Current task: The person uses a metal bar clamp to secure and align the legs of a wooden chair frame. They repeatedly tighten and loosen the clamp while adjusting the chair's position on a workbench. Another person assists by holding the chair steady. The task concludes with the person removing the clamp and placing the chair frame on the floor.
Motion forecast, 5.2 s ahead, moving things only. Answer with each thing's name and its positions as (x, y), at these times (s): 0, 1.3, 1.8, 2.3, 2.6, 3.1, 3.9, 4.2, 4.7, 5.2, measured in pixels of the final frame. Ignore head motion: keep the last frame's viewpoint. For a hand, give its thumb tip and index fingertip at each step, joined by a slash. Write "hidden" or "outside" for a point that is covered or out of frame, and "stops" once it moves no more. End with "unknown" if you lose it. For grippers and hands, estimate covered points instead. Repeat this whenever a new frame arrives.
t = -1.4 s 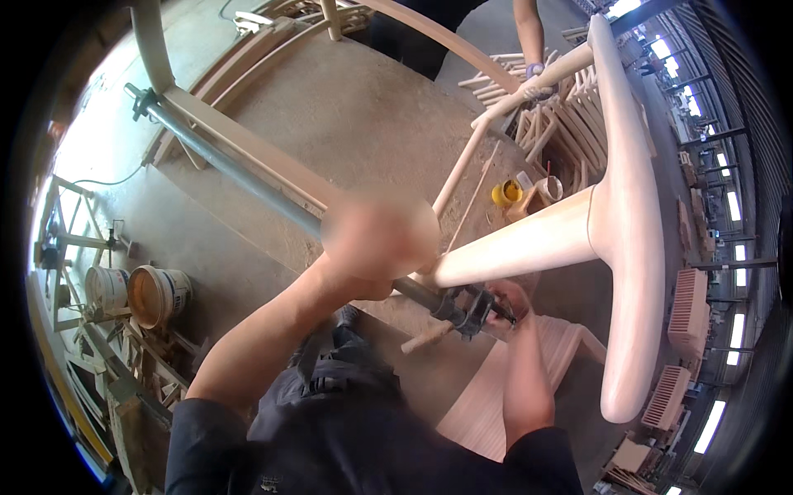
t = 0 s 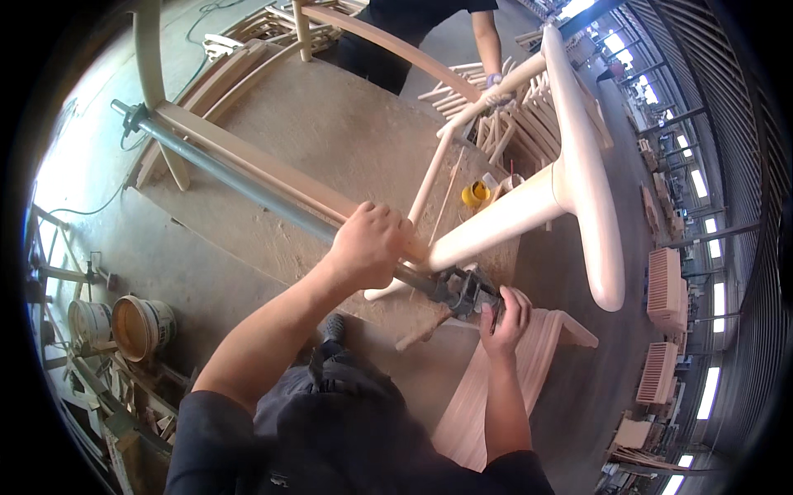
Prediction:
metal bar clamp: (316, 228) (301, 223) (322, 228) (315, 225) (320, 232) (326, 232) (309, 227) (303, 222) (311, 226) (316, 225)
right hand: (492, 304)/(504, 292) (477, 294)/(485, 277) (502, 303)/(494, 317) (495, 306)/(498, 289) (515, 284)/(500, 287) (504, 259)/(511, 265) (478, 260)/(472, 265) (488, 273)/(485, 267) (490, 290)/(482, 298) (474, 317)/(487, 307)

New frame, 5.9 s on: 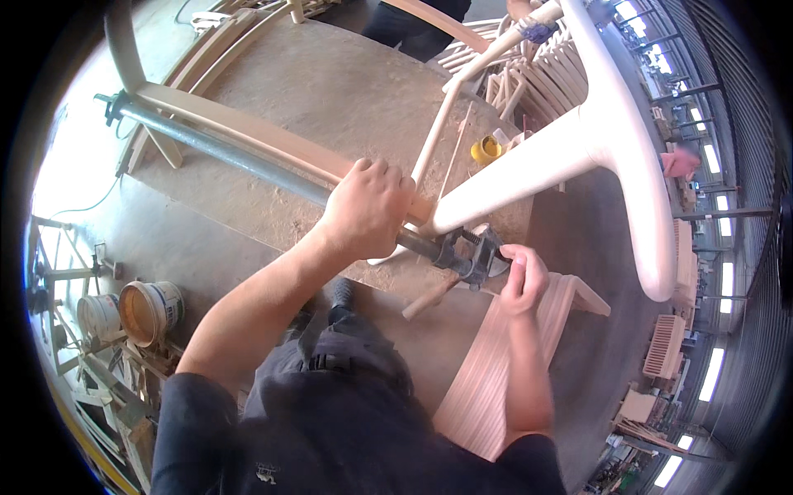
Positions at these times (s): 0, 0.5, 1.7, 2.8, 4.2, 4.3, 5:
metal bar clamp: (310, 192) (323, 187) (270, 187) (281, 160) (316, 167) (319, 168) (324, 190)
wooden chair frame: (322, 161) (334, 158) (294, 152) (290, 140) (310, 141) (316, 143) (309, 146)
left hand: (390, 218)/(393, 196) (388, 217)/(405, 197) (373, 202)/(370, 180) (364, 208)/(369, 180) unknown
right hand: (522, 253)/(511, 250) (524, 222)/(520, 230) (500, 220)/(504, 229) (514, 264)/(512, 251) (691, 270)/(688, 263) (684, 258)/(686, 257) (652, 236)/(677, 236)

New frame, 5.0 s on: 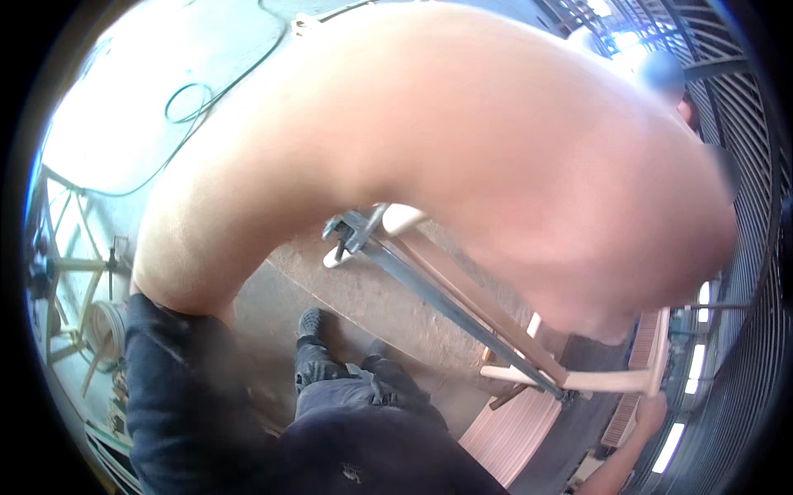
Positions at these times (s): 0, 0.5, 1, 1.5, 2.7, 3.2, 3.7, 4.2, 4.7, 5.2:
metal bar clamp: (446, 307) (398, 286) (398, 286) (432, 318) (436, 284) (436, 284) (436, 284) (442, 292) (443, 298) (451, 296)
wooden chair frame: (471, 291) (506, 308) (505, 324) (501, 328) (454, 265) (454, 265) (454, 265) (461, 273) (460, 275) (469, 276)
rubber mallet with wooden handle: (508, 395) (508, 395) (508, 395) (508, 395) (517, 395) (390, 373) (217, 245) (305, 237) (226, 213) (232, 217)
left hand: (486, 150)/(500, 92) (358, 170)/(364, 44) (426, 340)/(454, 296) (516, 356)/(533, 339) (498, 395)/(503, 384) (384, 389)/(384, 388) (233, 264)/(226, 268) (312, 269)/(304, 268) (253, 233)/(251, 241) (255, 244)/(250, 248)
right hand: (646, 399)/(656, 398) (568, 406)/(572, 399) (545, 382)/(550, 381) (567, 381)/(567, 370) (510, 381)/(507, 382) (389, 413)/(399, 406) (460, 302)/(486, 285) (476, 291)/(500, 306) (476, 297)/(500, 310) (486, 301)/(506, 312)

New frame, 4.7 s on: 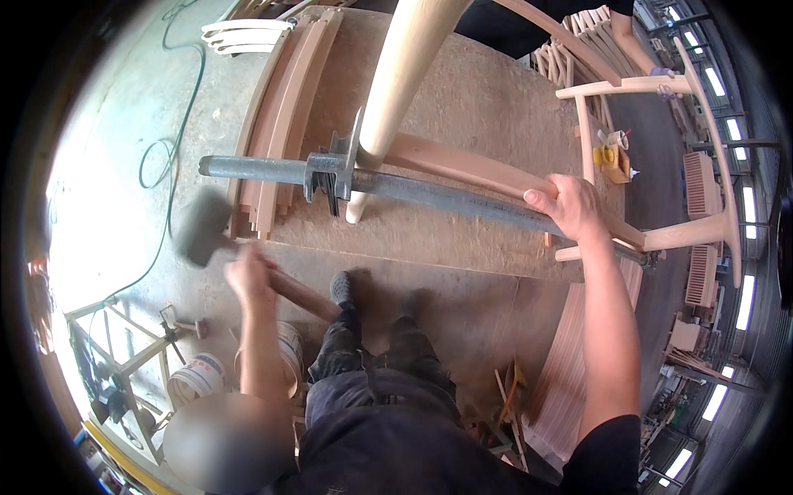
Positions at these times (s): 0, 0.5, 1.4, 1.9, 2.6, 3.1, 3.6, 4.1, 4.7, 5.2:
metal bar clamp: (489, 208) (496, 201) (476, 177) (476, 177) (444, 212) (436, 212) (435, 215) (455, 203) (451, 205) (432, 194)
wooden chair frame: (496, 177) (505, 174) (505, 162) (505, 162) (479, 187) (472, 191) (473, 193) (497, 187) (494, 191) (485, 185)
rubber mallet with wooden handle: (223, 243) (227, 245) (397, 312) (601, 339) (602, 274) (631, 287) (609, 286) (629, 237) (666, 275) (666, 275)
left hand: (258, 245)/(259, 254) (260, 257)/(258, 263) (380, 353)/(370, 341) (578, 264)/(628, 236) (568, 229)/(589, 212) (556, 229)/(577, 209) (556, 226)/(573, 210) (568, 223)/(581, 205) (620, 251)/(626, 239) (622, 241)/(618, 229)
right hand: (524, 199)/(555, 202) (537, 199)/(563, 202) (443, 355)/(448, 359) (571, 328)/(569, 331) (570, 274)/(574, 279) (602, 284)/(602, 288) (580, 272)/(580, 278) (608, 234)/(601, 240) (651, 236)/(640, 242) (622, 258)/(619, 252)

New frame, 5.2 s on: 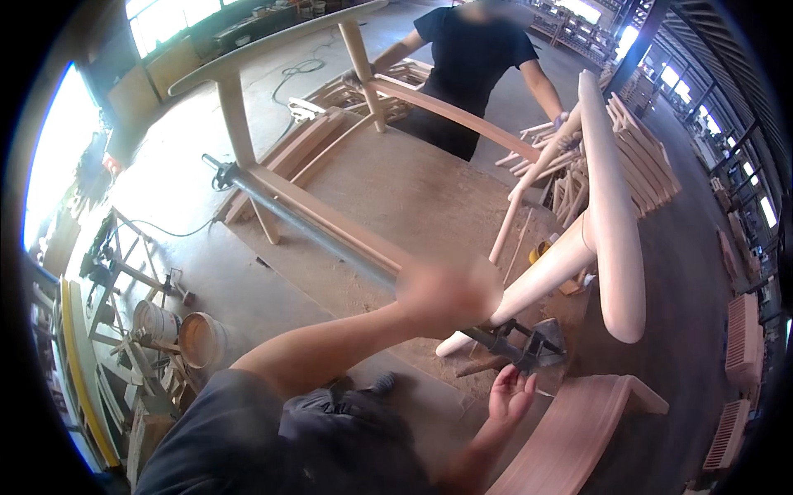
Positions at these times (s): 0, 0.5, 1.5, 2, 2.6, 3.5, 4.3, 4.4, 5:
metal bar clamp: (372, 272) (373, 267) (393, 288) (394, 314) (358, 301) (237, 335) outside (621, 488) (584, 365)
wooden chair frame: (372, 247) (367, 240) (370, 245) (369, 247) (369, 247) (369, 247) (369, 247) (376, 235) (436, 179)
left hand: (475, 312)/(475, 299) (464, 326)/(471, 299) (477, 335)/(494, 311) (379, 260)/(396, 275) (358, 248)/(368, 264) (244, 352)/(258, 374) (472, 397)/(479, 301) (518, 364)/(515, 268) (509, 301)/(504, 292)
right hand: (540, 376)/(533, 366) (562, 342)/(564, 341) (593, 371)/(583, 361) (577, 370)/(578, 365) (595, 349)/(579, 350) (399, 417)/(416, 382) outside outside (521, 460)/(519, 470)

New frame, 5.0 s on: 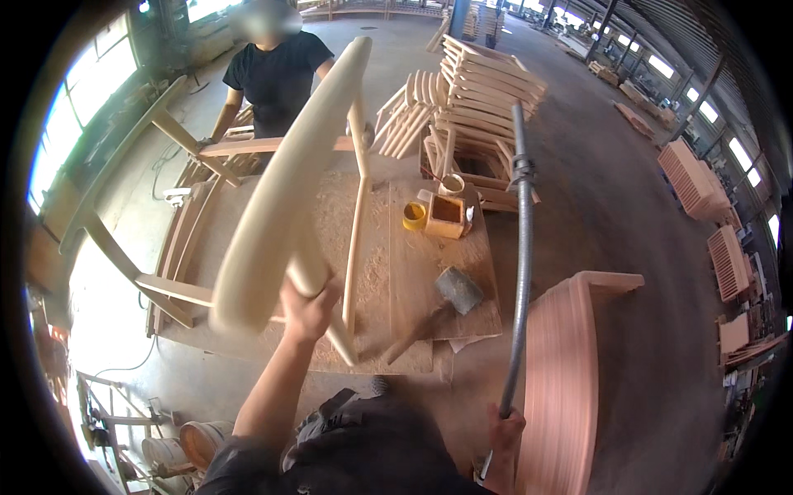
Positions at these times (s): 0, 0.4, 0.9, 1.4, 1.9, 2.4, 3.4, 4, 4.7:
metal bar clamp: (523, 285) (472, 249) (503, 217) (552, 268) (570, 334) (568, 348) (595, 242) (581, 266) (563, 343)
wooden chair frame: (279, 204) (192, 203) (219, 202) (221, 183) (229, 212) (225, 280) (288, 246) (251, 274) (235, 280)
left hand: (336, 280)/(330, 275) (226, 374)/(213, 355) (131, 413)/(111, 389) (64, 316)/(56, 310) (75, 261)/(70, 249) (85, 262)/(90, 242) (190, 324)/(181, 320) (141, 326)/(130, 309) (128, 288)/(125, 272)
right hand: (491, 406)/(498, 415) (472, 370)/(478, 383) (475, 354)/(479, 364) (469, 397)/(470, 406) (455, 441)/(453, 452) (454, 444)/(450, 457) (512, 360)/(510, 374) (526, 316)/(524, 344) (488, 370)/(477, 402)

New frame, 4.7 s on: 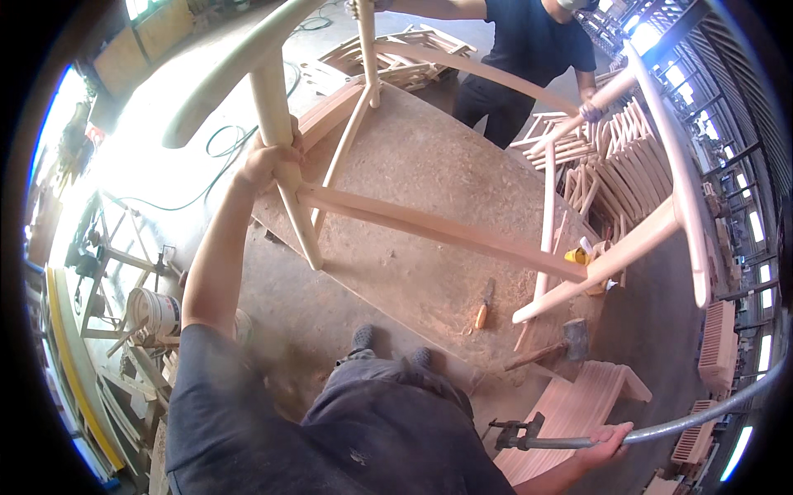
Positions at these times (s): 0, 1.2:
metal bar clamp: (675, 427) (436, 413)
wooden chair frame: (440, 230) (570, 363)
left hand: (298, 157)/(298, 132) outside/(475, 414)
right hand: (632, 425)/(613, 440) (490, 443)/(504, 438)

